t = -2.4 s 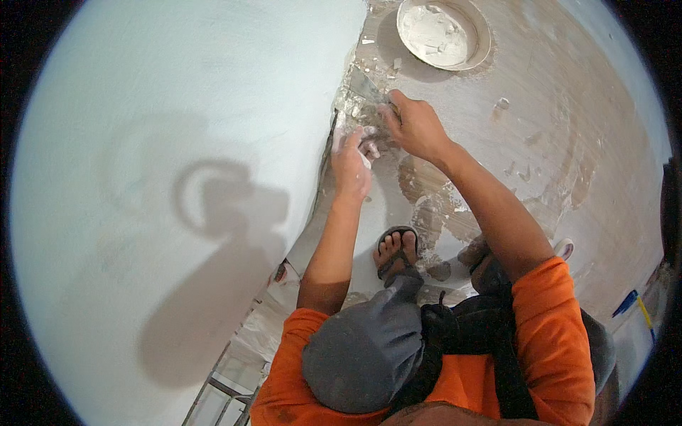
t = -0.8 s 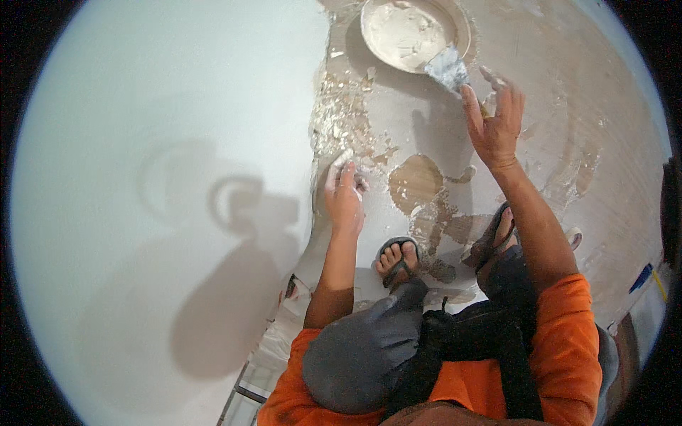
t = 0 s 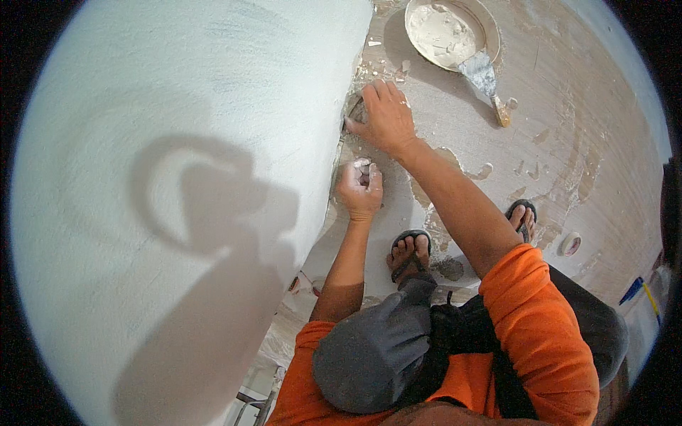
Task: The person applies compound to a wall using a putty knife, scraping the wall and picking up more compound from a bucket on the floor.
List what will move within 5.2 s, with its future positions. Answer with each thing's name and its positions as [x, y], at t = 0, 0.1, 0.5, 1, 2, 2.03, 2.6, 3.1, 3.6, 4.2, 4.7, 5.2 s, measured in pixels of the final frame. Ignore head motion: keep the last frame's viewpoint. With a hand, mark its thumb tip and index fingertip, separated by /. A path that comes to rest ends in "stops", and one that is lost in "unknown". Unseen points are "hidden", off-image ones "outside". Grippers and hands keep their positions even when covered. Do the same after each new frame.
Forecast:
putty knife with wooden handle: [487, 87] [487, 87] [487, 87] [487, 87] [487, 87] [487, 87] [476, 91] [406, 123] [359, 121] [355, 122] [340, 126] [356, 125]
left hand: [372, 165]/[365, 164] [374, 166]/[367, 164] [375, 165]/[369, 164] [376, 165]/[369, 165] [354, 156]/[333, 140] [356, 155]/[334, 139] [348, 145]/[328, 131] [359, 149]/[325, 128] [361, 154]/[330, 127] [359, 156]/[327, 128] [356, 165]/[330, 139] [353, 164]/[329, 141]
right hand: [354, 123]/[367, 97] [355, 120]/[367, 93] [355, 118]/[366, 90] [354, 121]/[366, 92] [424, 131]/[427, 119] [442, 129]/[445, 118] [490, 127]/[496, 117] [415, 142]/[415, 133] [362, 140]/[366, 144] [357, 138]/[360, 145] [334, 157]/[345, 157] [356, 148]/[361, 155]

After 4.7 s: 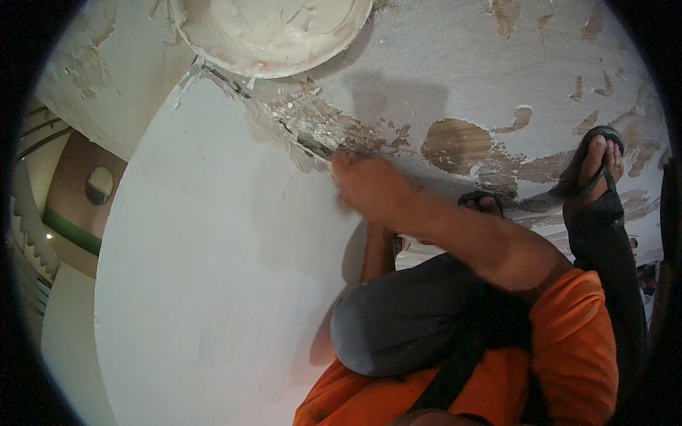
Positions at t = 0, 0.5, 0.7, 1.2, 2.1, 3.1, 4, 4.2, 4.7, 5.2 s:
putty knife with wooden handle: [322, 150] [330, 150] [327, 149] [327, 148] [325, 141] [349, 143] [415, 195] [416, 193] [411, 188] [400, 193]
scrap of dried plaster: hidden hidden hidden hidden hidden hidden hidden [332, 112] [374, 139] [420, 119]
left hand: [372, 157]/[330, 153] [368, 157]/[331, 154] [368, 159]/[334, 156] [369, 159]/[339, 156] [369, 155]/[347, 153] [364, 170]/[351, 156] [427, 193]/[435, 187] [428, 190]/[436, 187] [422, 185]/[429, 181] [409, 194]/[416, 187]
right hand: [339, 184]/[350, 171] [346, 173]/[359, 168] [344, 173]/[358, 167] [342, 169]/[353, 159] [340, 164]/[356, 153] [373, 170]/[383, 154] [329, 116]/[320, 109] [345, 104]/[337, 100] [386, 151]/[414, 144] [425, 121]/[424, 116]

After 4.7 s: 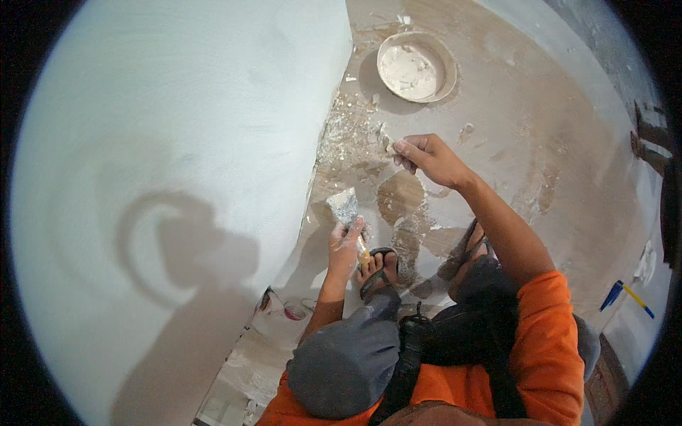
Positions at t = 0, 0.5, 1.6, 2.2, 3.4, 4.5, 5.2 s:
putty knife with wooden handle: [348, 218] [343, 214] [366, 180] [425, 113] [335, 171] [421, 115] [474, 49]
scrap of dried plaster: [389, 145] [411, 154] hidden hidden hidden hidden hidden
left hand: [359, 218]/[362, 222] [353, 214]/[356, 216] [368, 188]/[370, 190] [386, 128]/[368, 97] [338, 256]/[329, 244] [338, 184]/[336, 177] [351, 203]/[350, 200]
right hand: [396, 149]/[398, 165] [416, 152]/[409, 157] [375, 217]/[375, 216] [443, 131]/[447, 123] [347, 182]/[346, 174] [430, 119]/[431, 112] [485, 48]/[486, 43]

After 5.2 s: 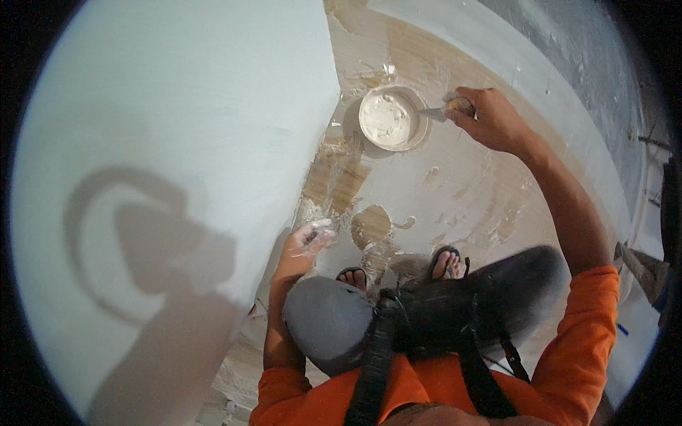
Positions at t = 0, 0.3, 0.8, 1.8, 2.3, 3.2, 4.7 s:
putty knife with wooden handle: [442, 111] [434, 92] [457, 118] [424, 148] [411, 176] [408, 172] [428, 166]
small round bucket of compound: [393, 118] [393, 118] [393, 118] [391, 185] [400, 188] [399, 190] [406, 193]
left hand: [327, 232]/[326, 228] [329, 243]/[324, 233] [412, 151]/[409, 158] [380, 184]/[360, 172] [400, 182]/[378, 166] [394, 181]/[373, 160] [386, 191]/[371, 182]
right hand: [452, 111]/[456, 104] [441, 88]/[446, 91] [482, 122]/[474, 124] [438, 155]/[437, 146] [423, 181]/[420, 173] [407, 186]/[415, 185] [433, 168]/[436, 167]

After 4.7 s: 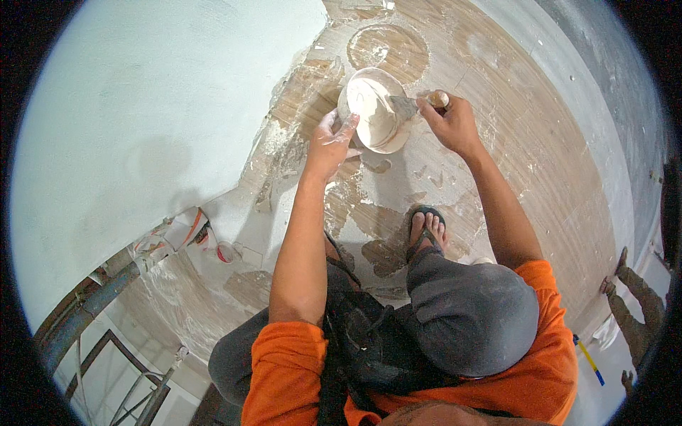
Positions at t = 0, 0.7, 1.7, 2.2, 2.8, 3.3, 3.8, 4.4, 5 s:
putty knife with wooden handle: [416, 103] [408, 126] [440, 83] [369, 27] [302, 121] [322, 102] [306, 103] [281, 100] [271, 102]
small round bucket of compound: [374, 110] [381, 111] [405, 108] stops
left hand: [358, 116]/[348, 110] [370, 116]/[361, 108] [387, 123]/[377, 121] [308, 116]/[286, 114] [316, 123]/[307, 106] [432, 194]/[425, 175] [366, 232]/[373, 193] [366, 223]/[373, 183] [379, 212]/[383, 172]
right hand: [420, 104]/[426, 108] [413, 129]/[414, 130] [469, 82]/[461, 82] [377, 6]/[379, 17] [314, 115]/[317, 124] [323, 110]/[329, 111] [296, 114]/[304, 106] [273, 105]/[282, 102] [260, 113]/[268, 106]

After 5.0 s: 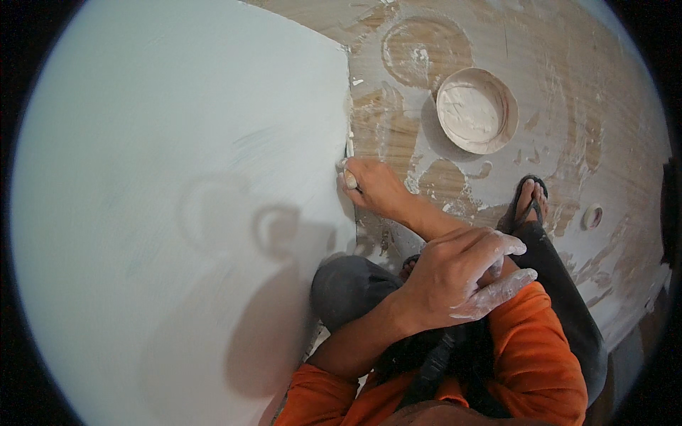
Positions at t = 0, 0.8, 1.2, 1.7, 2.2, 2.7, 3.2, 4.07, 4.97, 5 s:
putty knife with wooden handle: [348, 168] [350, 164] [376, 170] [353, 189] [349, 169] [472, 83] [488, 102] [496, 99] [488, 132] [488, 128]
left hand: [525, 277]/[521, 244] [521, 272]/[510, 242] [518, 277]/[513, 243] [517, 273]/[509, 242] [517, 265]/[515, 230] [463, 171]/[451, 160] [444, 143]/[430, 125] [458, 138]/[443, 115] [454, 137]/[441, 113] [452, 136]/[439, 113]
right hand: [346, 184]/[348, 173] [346, 177]/[346, 165] [376, 175]/[379, 167] [350, 198]/[351, 187] [346, 181]/[345, 168] [481, 77]/[478, 69] [497, 121]/[497, 107] [498, 111]/[501, 99] [504, 140]/[496, 129] [506, 136]/[498, 126]

